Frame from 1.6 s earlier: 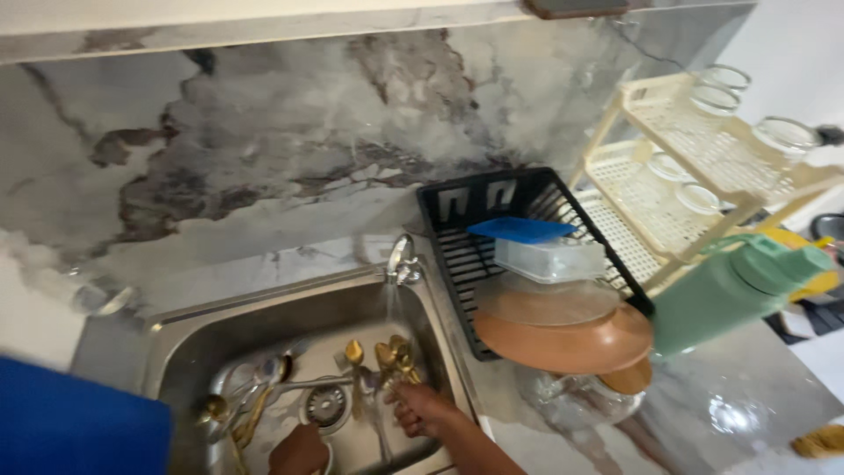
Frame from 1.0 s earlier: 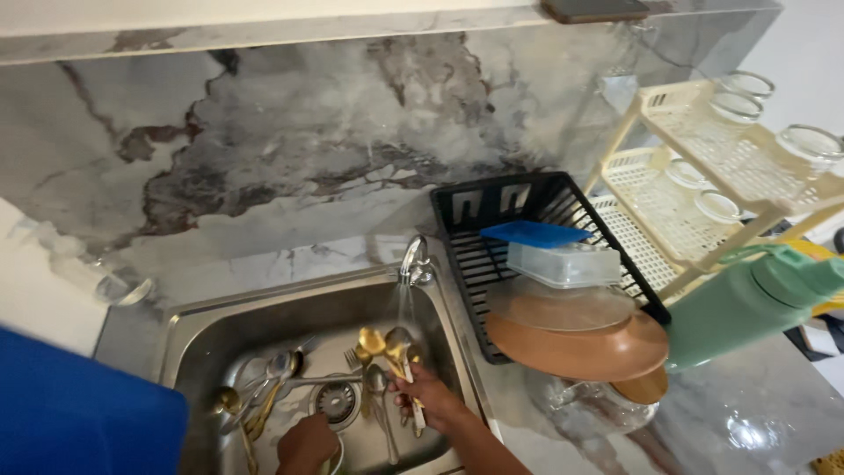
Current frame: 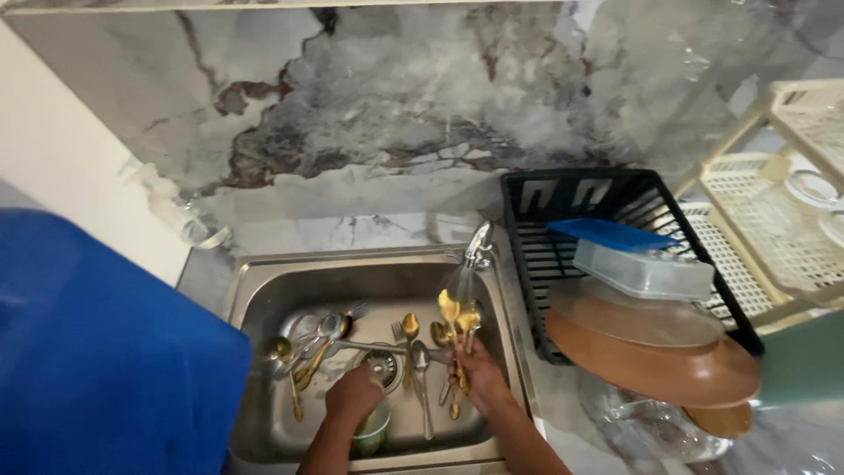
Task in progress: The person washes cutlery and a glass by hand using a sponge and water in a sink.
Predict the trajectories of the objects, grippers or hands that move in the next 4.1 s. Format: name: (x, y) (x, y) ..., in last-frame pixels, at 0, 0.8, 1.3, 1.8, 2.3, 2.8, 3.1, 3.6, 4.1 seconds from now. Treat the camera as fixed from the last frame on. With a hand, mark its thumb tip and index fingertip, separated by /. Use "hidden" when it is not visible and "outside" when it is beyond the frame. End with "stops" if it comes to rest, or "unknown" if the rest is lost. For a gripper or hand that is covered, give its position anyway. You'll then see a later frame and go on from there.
yellow sponge: hidden (372, 426) (426, 339) (438, 323) (433, 327) (410, 303) (457, 326) (414, 310) (426, 334)
bunch of gold spoons: (459, 327) (459, 327) (467, 328) (467, 340) (466, 344) (465, 341) (458, 361) (449, 352) (449, 352)
left hand: (375, 396)/(371, 371) (373, 405)/(372, 400) (420, 338)/(415, 323) (451, 328)/(423, 298) (445, 322)/(437, 327) (421, 302)/(409, 298) (469, 331)/(458, 314) (404, 295)/(433, 314) (435, 339)/(424, 326)
right hand: (458, 352)/(457, 347) (457, 353)/(458, 343) (466, 355)/(464, 349) (454, 362)/(455, 365) (454, 368)/(454, 366) (460, 367)/(458, 362) (450, 383)/(443, 371) (450, 374)/(448, 393) (439, 379)/(441, 398)

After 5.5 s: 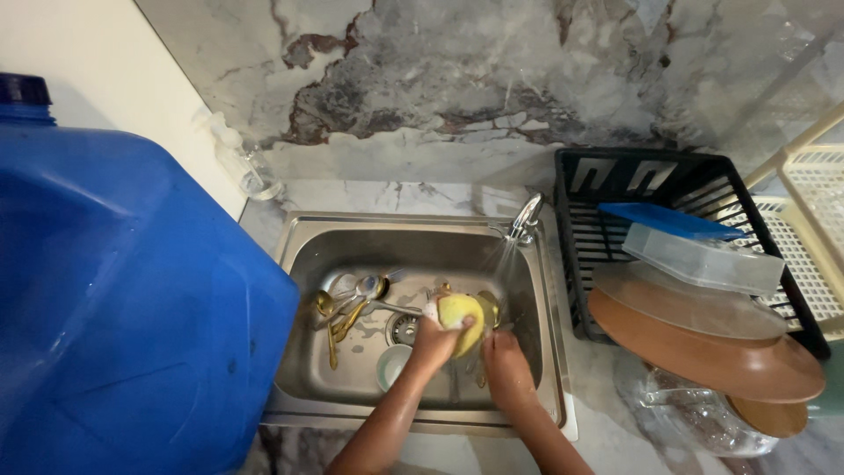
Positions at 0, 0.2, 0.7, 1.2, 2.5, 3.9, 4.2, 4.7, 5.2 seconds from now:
yellow sponge: (460, 322) (451, 318) (436, 312) (418, 339) (413, 320) (511, 269) (515, 272) (451, 307) (429, 327)
bunch of gold spoons: (488, 314) (488, 314) (488, 314) (488, 314) (488, 314) (491, 318) (494, 314) (487, 314) (472, 335)
silver spoon: hidden (477, 334) (468, 336) (446, 317) hidden (371, 331) stops
left hand: (475, 326)/(459, 306) (462, 316)/(448, 305) (443, 306)/(447, 313) (434, 337)/(430, 328) (414, 311)/(412, 302) (531, 285)/(513, 269) (512, 273)/(507, 250) (468, 310)/(445, 290) (432, 310)/(406, 313)
right hand: (500, 362)/(489, 349) (489, 342)/(489, 362) (471, 350)/(478, 364) (426, 378)/(452, 329) (508, 259)/(493, 250) (485, 344)/(493, 340) (483, 335)/(494, 334) (471, 338)/(481, 338) (471, 359)/(476, 350)

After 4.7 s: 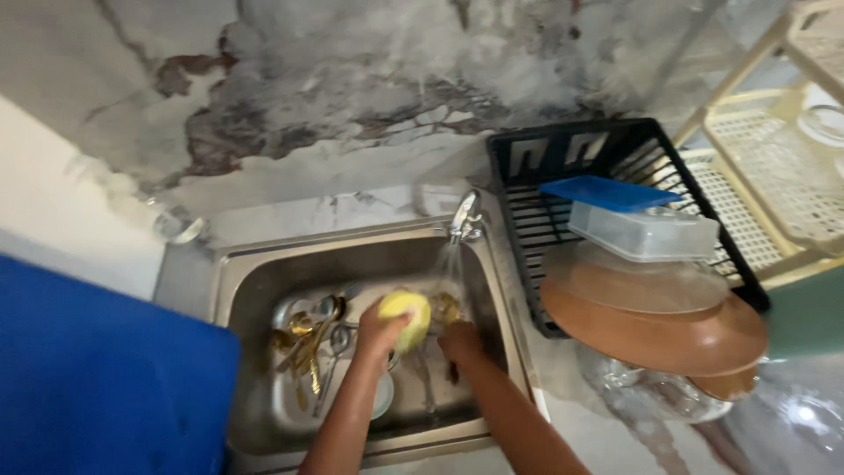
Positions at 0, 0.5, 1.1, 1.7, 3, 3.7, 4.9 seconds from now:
yellow sponge: (405, 319) (389, 341) (382, 343) (333, 353) (402, 346) (397, 343) (369, 332)
bunch of gold spoons: (447, 314) (433, 342) (415, 356) (417, 340) (418, 375) (403, 383) (394, 365)
left hand: (422, 320)/(397, 301) (388, 324)/(364, 330) (396, 348)/(370, 329) (330, 350)/(312, 349) (412, 359)/(413, 337) (392, 358)/(388, 346) (383, 361)/(360, 335)
right hand: (436, 340)/(447, 338) (437, 366)/(441, 354) (428, 370)/(426, 371) (427, 360)/(441, 363) (423, 387)/(430, 383) (415, 392)/(421, 383) (417, 371)/(413, 384)

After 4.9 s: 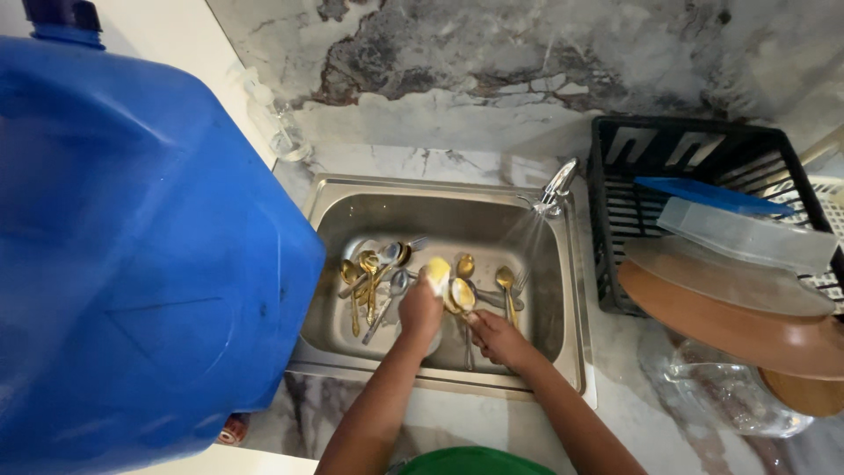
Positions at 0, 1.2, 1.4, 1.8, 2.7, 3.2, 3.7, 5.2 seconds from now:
yellow sponge: (437, 276) (381, 305) (389, 307) (425, 306) (436, 308) (442, 308) (432, 196) (439, 257)
small white and green tub: (430, 339) (430, 339) (430, 339) (430, 339) (421, 319) (440, 297) (423, 180) (415, 156)
bunch of gold spoons: (462, 301) (365, 262) stops
bunch of silver and gold cutlery: (509, 289) (509, 289) (503, 281) (492, 290) (511, 294) (509, 278) (514, 274) (472, 293)
left hand: (444, 305)/(427, 276) (375, 339)/(371, 301) (395, 337)/(372, 286) (411, 326)/(417, 306) (437, 343)/(441, 331) (433, 335)/(451, 308) (426, 212)/(438, 192) (445, 272)/(438, 270)
right hand: (473, 321)/(466, 332) (461, 308)/(509, 292) (449, 333)/(499, 281) (491, 307)/(502, 304) (503, 284)/(497, 287) (507, 272)/(500, 274) (511, 269)/(500, 266) (462, 300)/(461, 325)

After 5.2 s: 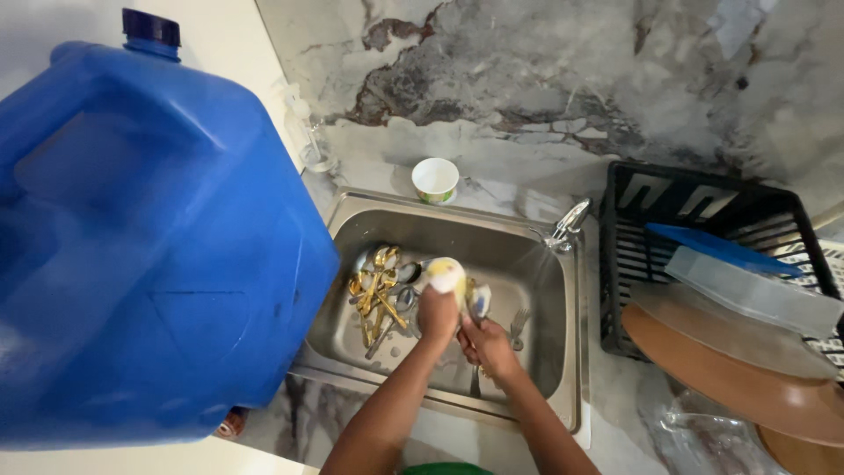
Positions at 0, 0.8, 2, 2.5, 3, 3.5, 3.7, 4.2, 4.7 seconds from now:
yellow sponge: (447, 278) (454, 274) (423, 293) (374, 337) (379, 332) (372, 325) (373, 326) (465, 296) (538, 274)
bunch of silver and gold cutlery: (476, 317) (490, 314) (449, 327) (385, 275) stops
gold spoon: (468, 294) (468, 294) (468, 294) (468, 294) (467, 288) (462, 305) (483, 282) (517, 295) (528, 312)
left hand: (452, 293)/(446, 291) (481, 279)/(473, 272) (427, 293)/(412, 284) (381, 370)/(363, 333) (382, 361)/(374, 328) (385, 333)/(370, 333) (387, 337)/(372, 315) (488, 292)/(463, 288) (548, 267)/(534, 260)
right hand: (465, 322)/(462, 347) (473, 325)/(474, 341) (461, 353)/(443, 345) (438, 334)/(445, 329) (452, 308)/(450, 299) (474, 320)/(473, 327) (481, 310)/(497, 290) (517, 311)/(511, 302) (529, 323)/(530, 311)

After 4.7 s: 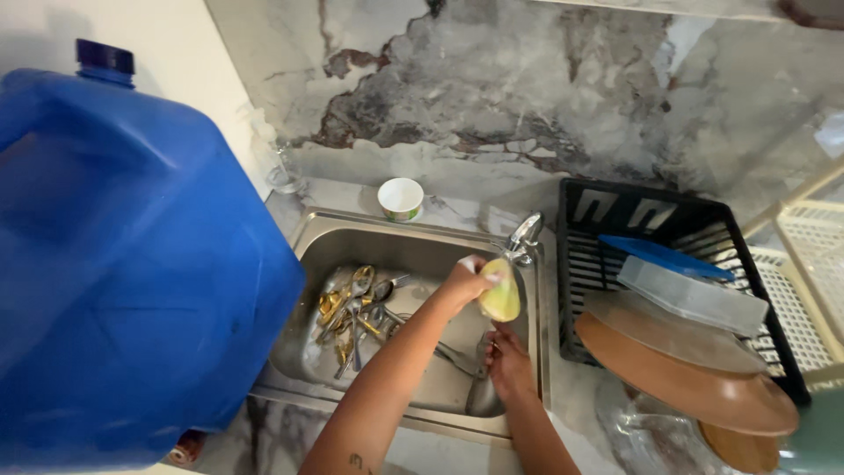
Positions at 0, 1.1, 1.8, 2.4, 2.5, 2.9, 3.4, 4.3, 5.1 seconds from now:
yellow sponge: (498, 290) (488, 305) (461, 317) (465, 273) (477, 290) (475, 302) (342, 297) (444, 317) (451, 325)
gold spoon: (496, 329) (488, 329) (466, 301) (475, 269) (486, 270) (483, 270) (353, 283) (336, 311) (336, 311)
silver fork: (476, 376) (476, 376) hidden hidden hidden hidden (478, 353) (450, 339) (455, 297)
left hand: (507, 283)/(495, 277) (503, 318)/(492, 314) (499, 313)/(485, 318) (481, 272)/(475, 269) (503, 290)/(492, 286) (502, 296)/(499, 302) (359, 294)/(326, 296) (472, 324)/(441, 331) (451, 296)/(462, 308)
right hand: (495, 339)/(495, 328) (485, 337)/(479, 352) (474, 337)/(470, 339) (470, 346)/(465, 356) (482, 341)/(475, 351) (473, 334)/(466, 337) (472, 386)/(479, 378) (453, 358)/(454, 345) (465, 342)/(466, 330)

